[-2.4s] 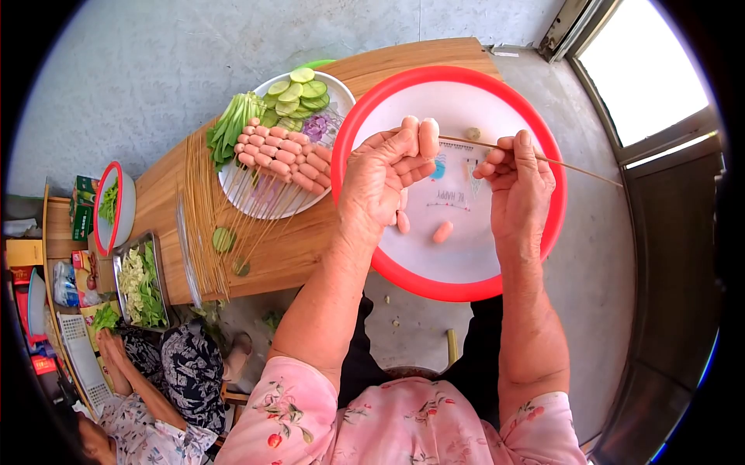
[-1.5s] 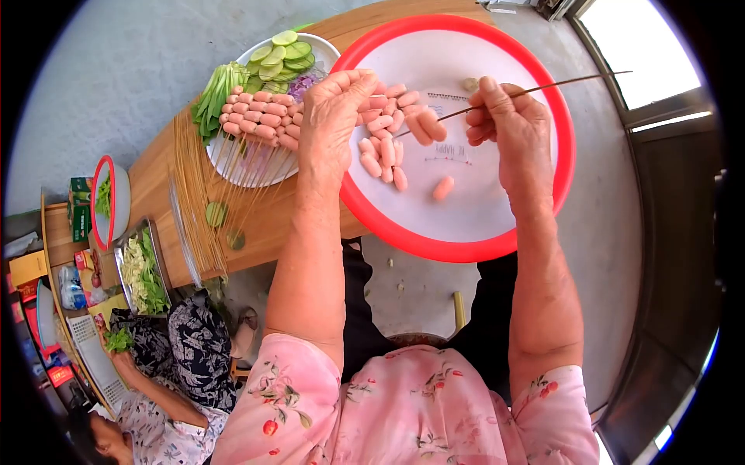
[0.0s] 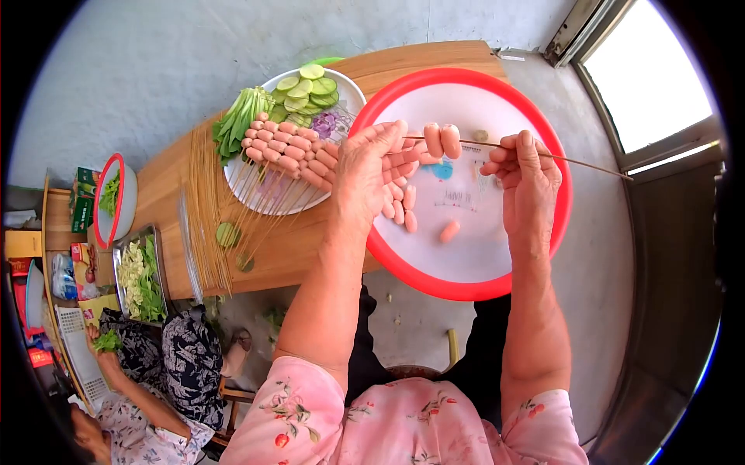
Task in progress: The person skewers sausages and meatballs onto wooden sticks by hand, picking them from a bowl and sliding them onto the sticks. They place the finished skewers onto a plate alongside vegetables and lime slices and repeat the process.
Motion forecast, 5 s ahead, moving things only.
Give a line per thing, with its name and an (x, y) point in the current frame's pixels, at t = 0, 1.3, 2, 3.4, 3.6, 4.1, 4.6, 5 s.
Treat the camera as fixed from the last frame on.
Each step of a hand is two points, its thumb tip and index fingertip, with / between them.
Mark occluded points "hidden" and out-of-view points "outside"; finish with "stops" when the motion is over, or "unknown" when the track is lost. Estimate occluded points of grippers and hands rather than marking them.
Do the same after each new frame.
wooden skewer with sausages: (480, 143) (491, 138) (489, 139) (489, 183) (488, 185) (471, 175) (473, 177) (487, 171)
small pink sausage: (393, 135) (389, 115) (399, 118) (457, 213) (459, 215) (447, 222) (447, 228) (443, 192)
small pink sausage: (448, 231) (448, 231) (448, 231) (448, 231) (448, 231) (448, 231) (445, 239) (430, 199)
left hand: (395, 122)/(398, 128) (382, 116)/(398, 116) (389, 118)/(407, 120) (397, 129)/(406, 137) (405, 132)/(413, 141) (402, 128)/(410, 137) (405, 129)/(412, 135) (415, 143)/(419, 141)
right hand: (525, 131)/(504, 143) (548, 138)/(520, 142) (542, 137)/(515, 142) (490, 158)/(490, 178) (482, 165)/(485, 185) (453, 182)/(461, 193) (455, 177)/(463, 194) (503, 142)/(495, 162)

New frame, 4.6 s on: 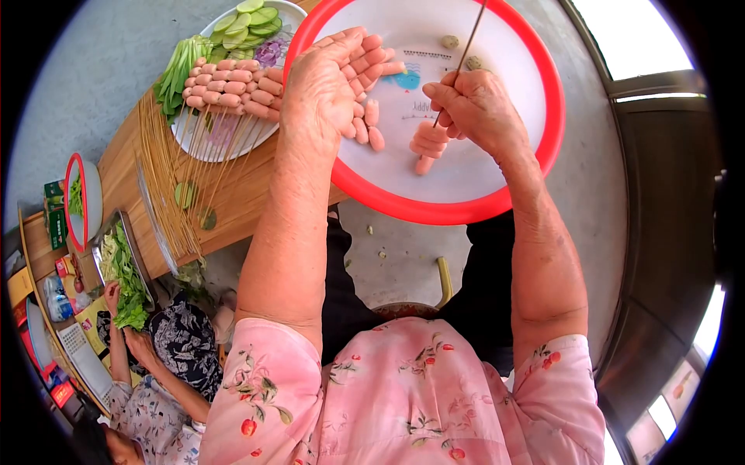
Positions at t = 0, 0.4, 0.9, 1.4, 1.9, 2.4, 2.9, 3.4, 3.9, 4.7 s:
wooden skewer with sausages: (453, 85) (471, 79) (489, 55) (494, 52) (498, 55) (493, 56) (473, 56) (444, 54) (428, 49) (421, 79)
small pink sausage: (425, 149) (415, 103) (423, 52) (423, 23) (426, 23) (422, 32) (403, 22) (362, 22) (339, 5) (414, 3)
small pink sausage: (424, 163) (396, 110) (397, 45) (365, 31) (378, 22) (391, 24) (381, 8) (329, 3) outside outside
left hand: (357, 32)/(368, 40) (372, 48)/(379, 47) (390, 42)/(389, 47) (348, 35)/(375, 35) (364, 30)/(381, 30) (379, 32)/(392, 29) (376, 17)/(392, 29) (345, 8)/(360, 25) (326, 14)/(344, 22) (424, 164)/(436, 177)
right hand: (429, 86)/(442, 106) (490, 39)/(481, 65) (540, 27)/(517, 42) (557, 35)/(531, 42) (560, 36)/(533, 43) (550, 40)/(525, 48) (526, 45)/(498, 49) (492, 45)/(459, 46) (464, 53)/(444, 39) (409, 98)/(396, 69)

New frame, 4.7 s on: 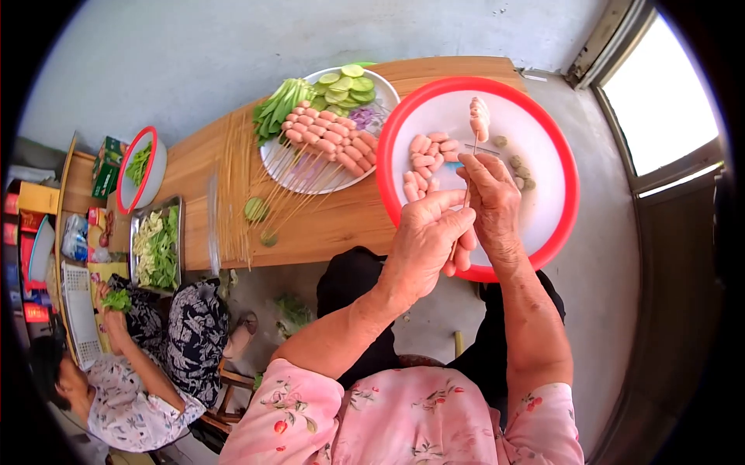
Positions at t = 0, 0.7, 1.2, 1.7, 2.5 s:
wooden skewer with sausages: (473, 165) (297, 156) (285, 156) stops
small pink sausage: (478, 114) (314, 104) hidden hidden hidden
small pink sausage: (477, 107) (319, 96) hidden hidden hidden
left hand: (471, 206)/(476, 218) (268, 206)/(279, 202) (244, 186)/(252, 186) (243, 196)/(243, 184) (251, 267)/(250, 269)
right hand: (465, 174)/(461, 153) (446, 168)/(443, 153) (431, 175)/(429, 161) (428, 178)/(425, 164) (426, 180)/(425, 168)

